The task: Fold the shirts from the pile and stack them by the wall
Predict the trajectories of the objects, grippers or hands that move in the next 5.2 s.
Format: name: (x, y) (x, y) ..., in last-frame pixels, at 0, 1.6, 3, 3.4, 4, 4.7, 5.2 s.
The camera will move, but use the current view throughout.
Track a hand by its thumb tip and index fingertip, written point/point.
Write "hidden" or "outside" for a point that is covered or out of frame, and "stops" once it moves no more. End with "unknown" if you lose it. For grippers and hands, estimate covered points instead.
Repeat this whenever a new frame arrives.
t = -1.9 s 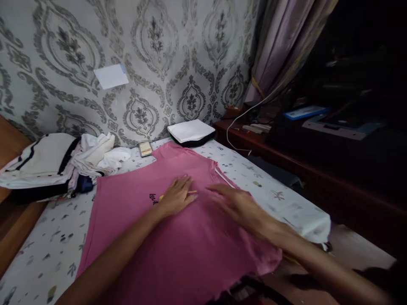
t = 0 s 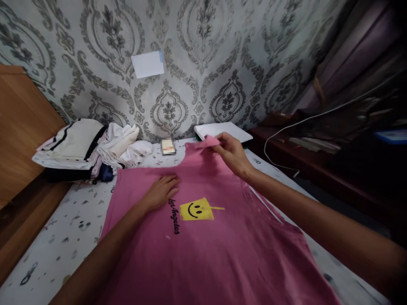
pink T-shirt with yellow smiley print: (194, 229) (193, 243) (196, 256) (198, 255) (197, 249) (196, 249) (197, 239)
right hand: (211, 145)/(208, 144) (242, 174)/(246, 176) (246, 242)/(232, 240) (249, 217)/(240, 214) (241, 172)/(242, 175) (237, 175)/(237, 174) (243, 170)/(241, 170)

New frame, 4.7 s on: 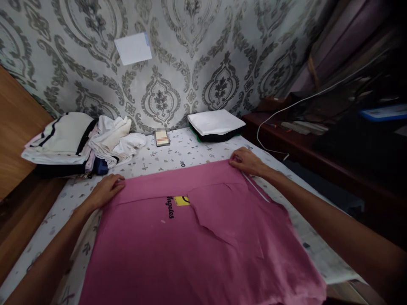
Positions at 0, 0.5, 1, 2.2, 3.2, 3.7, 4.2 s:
pink T-shirt with yellow smiley print: (191, 230) (190, 221) (191, 223) (188, 221) (196, 217) (191, 220) (195, 227)
left hand: (124, 183)/(122, 182) (121, 179)/(112, 182) (116, 179)/(112, 178) (120, 191)/(126, 184) (221, 223)/(225, 228) (222, 228)/(231, 229) (193, 190)/(193, 179)
right hand: (229, 161)/(230, 160) (235, 156)/(233, 156) (233, 156)/(230, 156) (249, 148)/(243, 148) (238, 155)/(235, 154) (236, 156)/(231, 155) (216, 176)/(209, 165)

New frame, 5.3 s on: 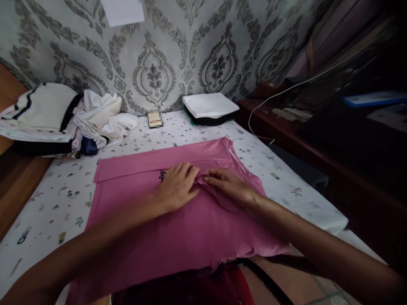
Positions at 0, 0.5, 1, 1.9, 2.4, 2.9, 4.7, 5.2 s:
pink T-shirt with yellow smiley print: (181, 205) (183, 205) (180, 204) (179, 207) (165, 193) (170, 190) (169, 186) (170, 184)
left hand: (196, 186)/(197, 175) (166, 187)/(175, 188) (156, 223)/(171, 214) (106, 277)/(134, 267) (106, 201)/(110, 203) (98, 214)/(103, 210) unknown
right hand: (201, 178)/(205, 182) (202, 188)/(203, 195) (273, 216)/(270, 225) (280, 297)/(261, 273) (252, 150)/(242, 156) (251, 182)/(252, 181) (280, 181)/(274, 176) (274, 188)/(273, 193)

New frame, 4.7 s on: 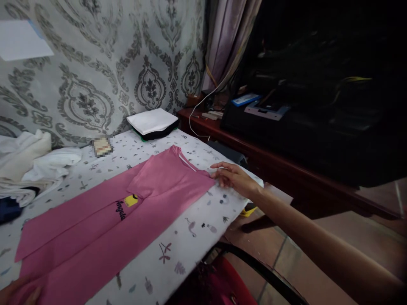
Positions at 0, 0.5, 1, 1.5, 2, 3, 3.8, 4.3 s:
pink T-shirt with yellow smiley print: (127, 216) (128, 213) (131, 213) (132, 210) (134, 209) (133, 210) (130, 212) (133, 208)
right hand: (214, 172)/(212, 169) (214, 178)/(215, 183) (209, 183)/(211, 185) (210, 177)/(211, 181) (209, 177)/(208, 180) (208, 175)/(207, 179) (214, 170)/(210, 173) (211, 177)/(211, 177)

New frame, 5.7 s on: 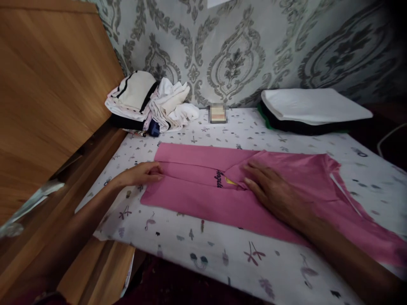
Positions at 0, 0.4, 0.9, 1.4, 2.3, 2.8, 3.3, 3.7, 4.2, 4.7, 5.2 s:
pink T-shirt with yellow smiley print: (240, 188) (239, 188) (239, 188) (242, 188) (274, 193) stops
left hand: (162, 178)/(162, 176) (153, 180)/(154, 173) (156, 148)/(156, 148) (164, 147)/(159, 146) (244, 148)/(243, 145) (220, 148)/(226, 153) (226, 142)/(235, 142) (229, 147)/(240, 153) (236, 145)/(235, 150) (234, 143)/(235, 145) (238, 147)/(231, 148)
right hand: (246, 180)/(238, 168) (177, 207)/(171, 205) (148, 203)/(146, 201) (152, 201)/(146, 196) (239, 222)/(232, 202) (238, 217)/(231, 211) (240, 220)/(231, 216) (238, 221)/(231, 216) (241, 225)/(230, 218) (245, 226)/(233, 203) (249, 228)/(234, 206)

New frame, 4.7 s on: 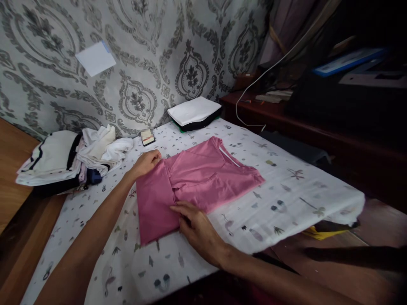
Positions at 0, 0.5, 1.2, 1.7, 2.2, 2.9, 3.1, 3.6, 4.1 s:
left hand: (158, 159)/(161, 160) (164, 160)/(160, 163) (163, 170)/(164, 159) (140, 170)/(141, 172) (172, 212)/(185, 215) (176, 210)/(180, 202) (181, 218)/(181, 199) (137, 174)/(140, 170) (139, 173)/(139, 173)
right hand: (181, 220)/(166, 208) (183, 221)/(167, 211) (170, 171)/(166, 173) (167, 165)/(167, 166) (164, 165)/(167, 162) (162, 160)/(159, 155) (155, 176)/(152, 169) (158, 180)/(161, 166) (155, 183)/(158, 166)

